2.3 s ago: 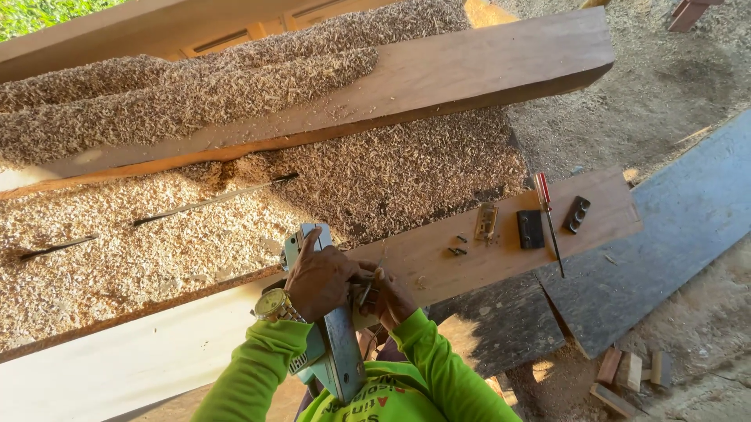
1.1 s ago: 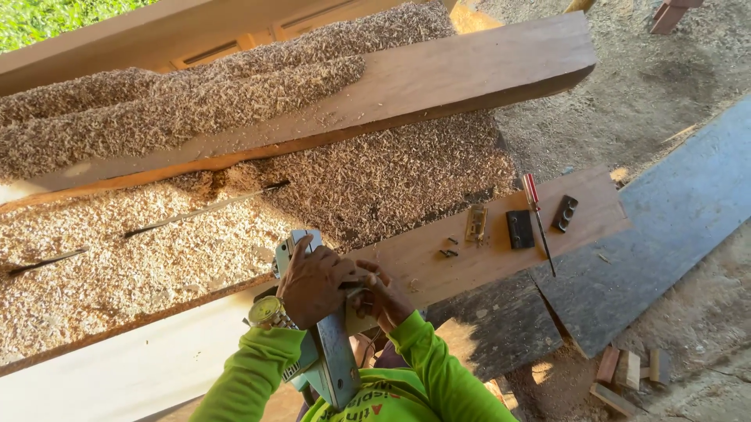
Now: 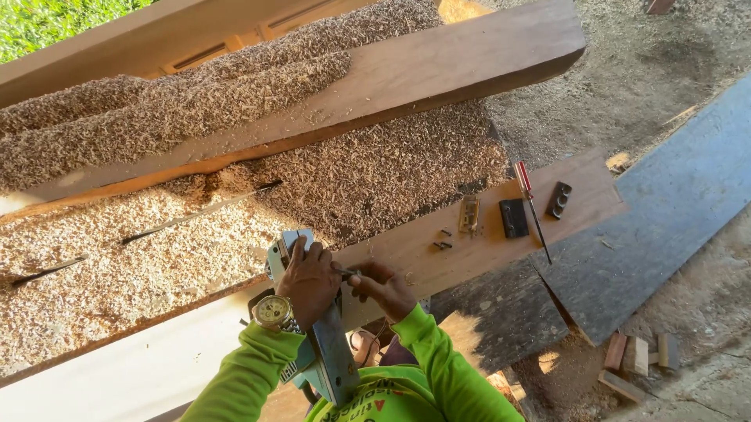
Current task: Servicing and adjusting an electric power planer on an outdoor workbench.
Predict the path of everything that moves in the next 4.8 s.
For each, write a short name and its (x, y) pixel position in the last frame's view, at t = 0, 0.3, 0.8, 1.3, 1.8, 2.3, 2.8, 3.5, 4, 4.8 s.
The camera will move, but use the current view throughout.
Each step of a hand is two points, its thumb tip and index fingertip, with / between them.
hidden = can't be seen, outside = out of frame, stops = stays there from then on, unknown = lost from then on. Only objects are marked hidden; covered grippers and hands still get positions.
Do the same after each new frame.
teal electric planer: (315, 326) (312, 326) (298, 311) (313, 324) (318, 321) (317, 319) (320, 325) (306, 323) (304, 314) (299, 305)
T-handle socket wrench: (349, 273) (390, 267) (483, 276) (403, 278) (339, 283) (335, 285) (338, 270) hidden hidden hidden
left hand: (335, 270)/(329, 271) (365, 265)/(361, 263) (437, 254)/(435, 252) (320, 255)/(319, 240) (300, 300)/(268, 267) (298, 298)/(268, 266) (320, 256)/(268, 221) (346, 250)/(306, 214) (337, 255)/(317, 226) (317, 272)/(325, 259)
right hand: (359, 276)/(352, 273) (397, 263)/(395, 264) (491, 282)/(488, 278) (413, 278)/(408, 277) (345, 278)/(344, 276) (340, 279)/(340, 276) (328, 279)/(332, 283) (324, 273)/(328, 271) (324, 279)/(331, 285) (336, 285)/(344, 275)

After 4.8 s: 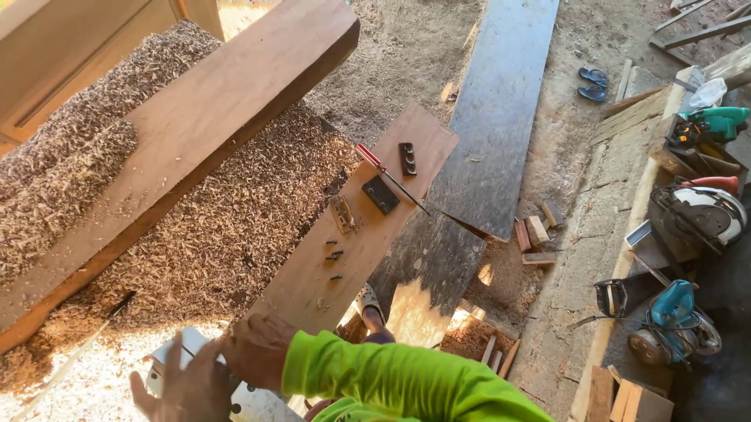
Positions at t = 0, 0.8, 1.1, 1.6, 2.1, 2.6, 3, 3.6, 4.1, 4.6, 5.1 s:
teal electric planer: (229, 399) (242, 387) (243, 387) (245, 393) (204, 375) (222, 382) (242, 396) (246, 402) stops
left hand: (215, 365)/(216, 346) (243, 369)/(232, 348) (240, 371)/(229, 347) (239, 372)/(232, 351) (241, 367)/(225, 352) (243, 375)/(232, 361) (240, 374)/(233, 357) (243, 371)/(232, 353) (242, 371)/(239, 353) (238, 371)/(233, 355) (243, 370)/(233, 349)
right hand: (237, 368)/(242, 351) (252, 341)/(242, 347) (250, 339)/(240, 352) (252, 339)/(236, 353) (256, 340)/(242, 349) (257, 340)/(242, 353) (257, 339)/(244, 352) (258, 337)/(241, 350) stops

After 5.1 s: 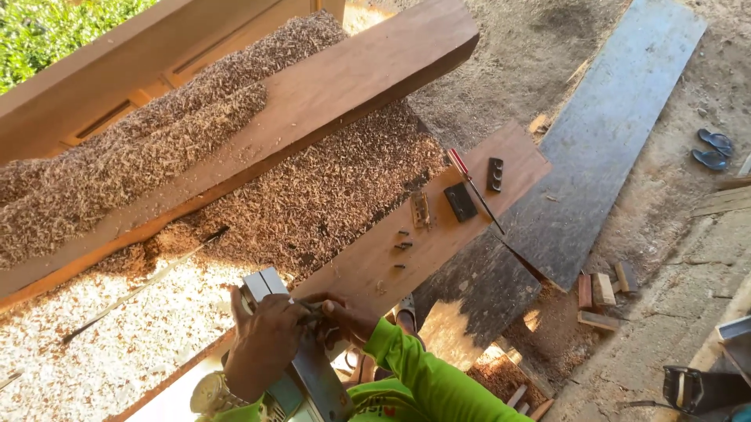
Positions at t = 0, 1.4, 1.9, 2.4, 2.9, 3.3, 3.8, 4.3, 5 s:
T-handle socket wrench: (315, 312) (344, 288) (469, 237) (396, 267) (302, 328) (298, 327) (295, 329) (321, 287) (322, 285)
left hand: (306, 329)/(303, 306) (323, 304)/(314, 300) (410, 234)/(398, 239) (273, 286)/(263, 284) (266, 357)/(236, 337) (264, 359)/(231, 342) (263, 356)/(229, 337) (294, 292)/(246, 267) (276, 299)/(248, 269)
right hand: (329, 304)/(307, 305) (359, 287)/(354, 285) (476, 241)/(471, 240) (406, 265)/(399, 264) (307, 323)/(309, 324) (301, 319)/(302, 324) (294, 329)/(301, 328) (288, 319)/(294, 314) (288, 318)/(294, 317)

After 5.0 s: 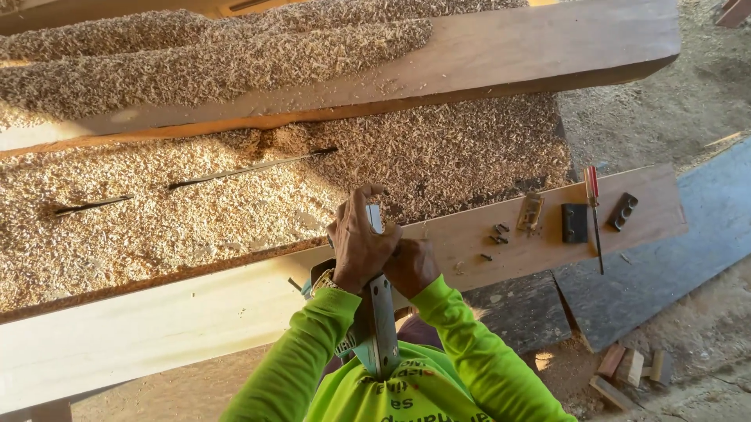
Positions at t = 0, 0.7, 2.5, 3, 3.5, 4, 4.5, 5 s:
teal electric planer: (367, 295) hidden hidden hidden (337, 247) (360, 289) (359, 288) (366, 286)
T-handle socket wrench: (422, 234) hidden hidden hidden (387, 263) (393, 265) stops
right hand: (379, 250)/(384, 251) (378, 244)/(394, 230) (381, 250)/(366, 251) (378, 250)/(361, 250) (408, 254)/(384, 259) (414, 256)/(389, 258) (415, 257)/(386, 258) (412, 250)/(385, 256)

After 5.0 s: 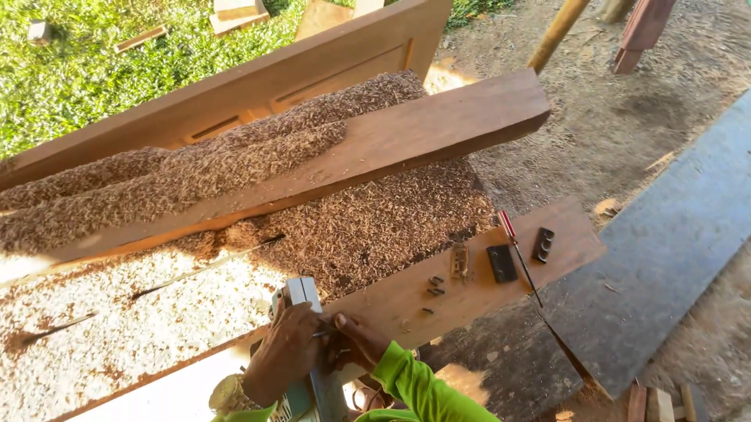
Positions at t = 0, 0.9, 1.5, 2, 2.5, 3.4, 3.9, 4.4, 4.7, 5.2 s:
T-handle socket wrench: (327, 332) (326, 329) (327, 325) (329, 325) (328, 326) (324, 317) (442, 292) (465, 321) (396, 339) (375, 324)
left hand: (316, 337)/(319, 317) (309, 333)/(314, 324) (309, 331)/(314, 319) (314, 341)/(318, 320) (313, 336)/(311, 319) (310, 334)/(301, 326) (387, 305)/(377, 301) (424, 295)/(417, 289) (326, 295)/(324, 284) (322, 379)/(300, 352)
right hand: (340, 314)/(321, 325) (340, 312)/(324, 313) (340, 311)/(324, 314) (339, 311)/(323, 311) (342, 312)/(324, 309) (331, 321)/(326, 316) (449, 300)/(443, 297) (471, 325)/(465, 320) (403, 338)/(400, 336) (344, 346)/(339, 330)

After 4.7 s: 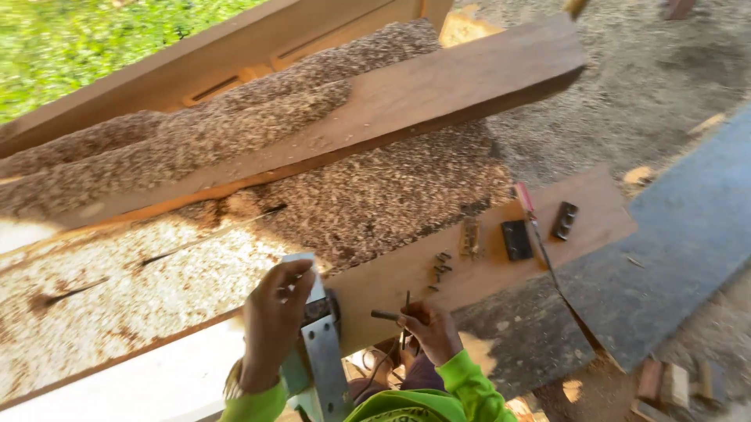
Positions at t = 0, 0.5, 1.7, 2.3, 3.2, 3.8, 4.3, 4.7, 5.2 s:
teal electric planer: (311, 340) (309, 336) (304, 331) (310, 340) (306, 337) (296, 336) stops
T-handle socket wrench: (397, 318) (381, 302) stops
three-hole blade clamp plate: (316, 311) (316, 311) (311, 310) (403, 257) (406, 267) stops
slotted silver planer blade: hidden hidden hidden (305, 310) (310, 315) (344, 327) (361, 329) (377, 331) (399, 313)
left hand: (317, 275)/(316, 264) (315, 358)/(294, 331) (335, 349)/(303, 315) (299, 347)/(284, 325) (325, 342)/(293, 315) (334, 333)/(334, 289) (349, 327)/(353, 294) (358, 320)/(362, 297) (370, 313)/(368, 312)
right hand: (404, 316)/(403, 313) (341, 323)/(336, 308) (326, 319)/(325, 304) (387, 274)/(390, 269) (330, 322)/(339, 316) (378, 331)/(379, 342) (389, 337)/(391, 347) (402, 334)/(403, 344) (430, 311)/(418, 312)

